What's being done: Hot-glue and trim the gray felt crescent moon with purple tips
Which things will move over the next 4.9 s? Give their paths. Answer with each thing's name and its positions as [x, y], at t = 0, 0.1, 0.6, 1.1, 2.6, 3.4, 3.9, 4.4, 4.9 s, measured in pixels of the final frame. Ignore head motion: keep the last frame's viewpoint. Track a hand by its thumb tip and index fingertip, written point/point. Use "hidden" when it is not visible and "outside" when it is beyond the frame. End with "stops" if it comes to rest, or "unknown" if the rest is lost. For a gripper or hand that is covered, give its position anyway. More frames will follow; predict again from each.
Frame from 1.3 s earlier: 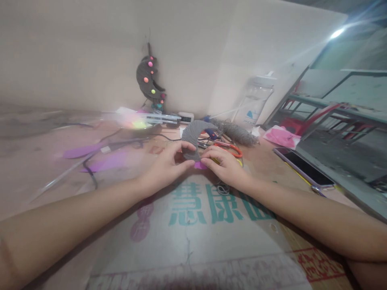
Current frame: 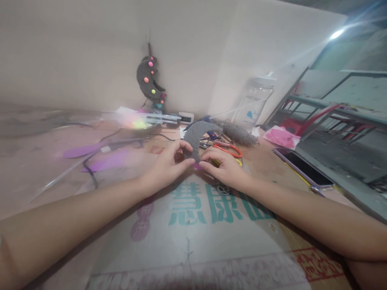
gray crescent moon with purple tip: [193, 135] [193, 136] [191, 136] [190, 133] [178, 139] stops
blue hot glue gun: [210, 127] [210, 127] [210, 127] [210, 127] [210, 127] [210, 127] [210, 127] [201, 123] [210, 114]
left hand: [193, 160]/[190, 152] [192, 156]/[188, 143] [190, 153]/[186, 128] [191, 151]/[191, 134] [187, 145]/[181, 161] [185, 144]/[178, 158] [185, 144]/[179, 159] stops
right hand: [200, 163]/[201, 167] [200, 163]/[202, 167] [201, 159]/[195, 162] [199, 164]/[202, 165] [199, 169]/[198, 170] [216, 146]/[211, 146] [220, 139]/[216, 136] [205, 130]/[205, 128] [208, 124]/[210, 127]

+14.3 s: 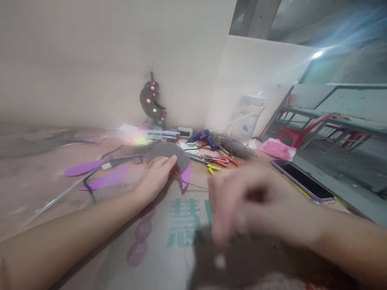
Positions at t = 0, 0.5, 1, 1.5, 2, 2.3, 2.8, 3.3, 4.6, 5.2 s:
gray crescent moon with purple tip: [174, 152] [173, 151] [173, 151] [172, 149] [176, 152] [179, 154] [181, 156] [187, 161] [187, 152] [186, 152]
left hand: [177, 156]/[176, 171] [177, 157]/[175, 172] [178, 156]/[177, 172] [176, 154]/[177, 170] [181, 157]/[179, 171] [183, 160]/[180, 175] [186, 163]/[183, 179] [192, 169]/[182, 184] [185, 179]/[192, 166] [191, 178]/[190, 169]

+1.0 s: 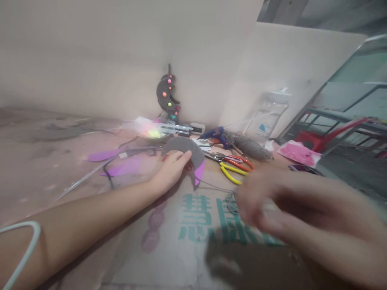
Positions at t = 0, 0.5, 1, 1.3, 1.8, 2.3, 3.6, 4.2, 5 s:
gray crescent moon with purple tip: [187, 146] [186, 144] [189, 147] [193, 150] [195, 151] [201, 157] [202, 148] stops
left hand: [191, 152]/[190, 167] [190, 149]/[190, 165] [194, 153]/[192, 167] [196, 156]/[192, 171] [200, 159]/[195, 175] [205, 166]/[194, 179] [198, 175]/[206, 162] [204, 174]/[204, 166] [202, 174]/[203, 169]
right hand: [231, 196]/[233, 200] [207, 180]/[205, 172] [214, 167]/[213, 170] [216, 165]/[215, 169] [215, 165]/[214, 169] [212, 167]/[217, 177] [213, 168]/[214, 171] [213, 168]/[213, 171] [216, 163]/[211, 173]

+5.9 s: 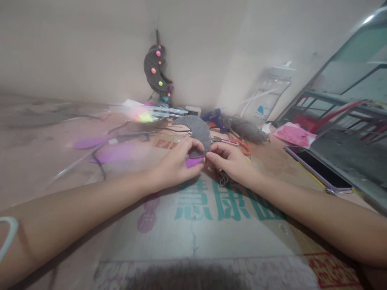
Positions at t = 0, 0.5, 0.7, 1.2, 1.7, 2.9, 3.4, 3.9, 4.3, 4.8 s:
gray crescent moon with purple tip: [200, 130] [196, 129] [196, 128] [199, 129] [210, 126] [217, 120] [214, 122] [210, 125] [207, 128] [200, 128]
left hand: [202, 163]/[202, 152] [202, 156]/[199, 150] [202, 155]/[198, 148] [203, 160]/[200, 152] [203, 153]/[203, 154] [195, 157]/[200, 159] [192, 150]/[196, 153] [184, 140]/[191, 138] [201, 151]/[201, 136] [201, 158]/[205, 139]
right hand: [204, 154]/[210, 159] [221, 136]/[217, 139] [215, 142]/[215, 146] [212, 145]/[210, 151] [216, 140]/[218, 149] [221, 135]/[223, 143] [220, 137]/[218, 143] [217, 140]/[216, 147] [215, 143]/[214, 150] [203, 155]/[203, 155]

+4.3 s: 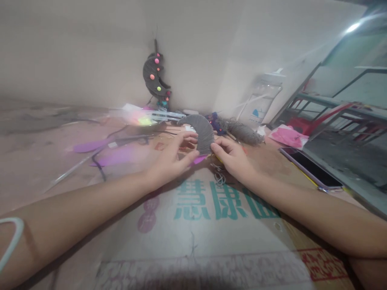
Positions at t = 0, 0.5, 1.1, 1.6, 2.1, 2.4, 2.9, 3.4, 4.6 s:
gray crescent moon with purple tip: [204, 130] [197, 131] [216, 122] [209, 128] [195, 134] [193, 133] [194, 133] [193, 133] [201, 131]
left hand: [199, 153]/[198, 139] [199, 160]/[202, 142] [187, 155]/[197, 135] [190, 144]/[197, 146] [202, 167]/[203, 147] [198, 159]/[199, 141] [200, 164]/[201, 144] [196, 159]/[199, 142] [197, 150]/[195, 149]
right hand: [212, 145]/[211, 152] [201, 157]/[200, 156] [220, 136]/[219, 145] [214, 141]/[213, 148] [207, 150]/[209, 159] [202, 155]/[202, 156] [204, 155]/[205, 160] [210, 146]/[206, 157] [209, 147]/[209, 152]

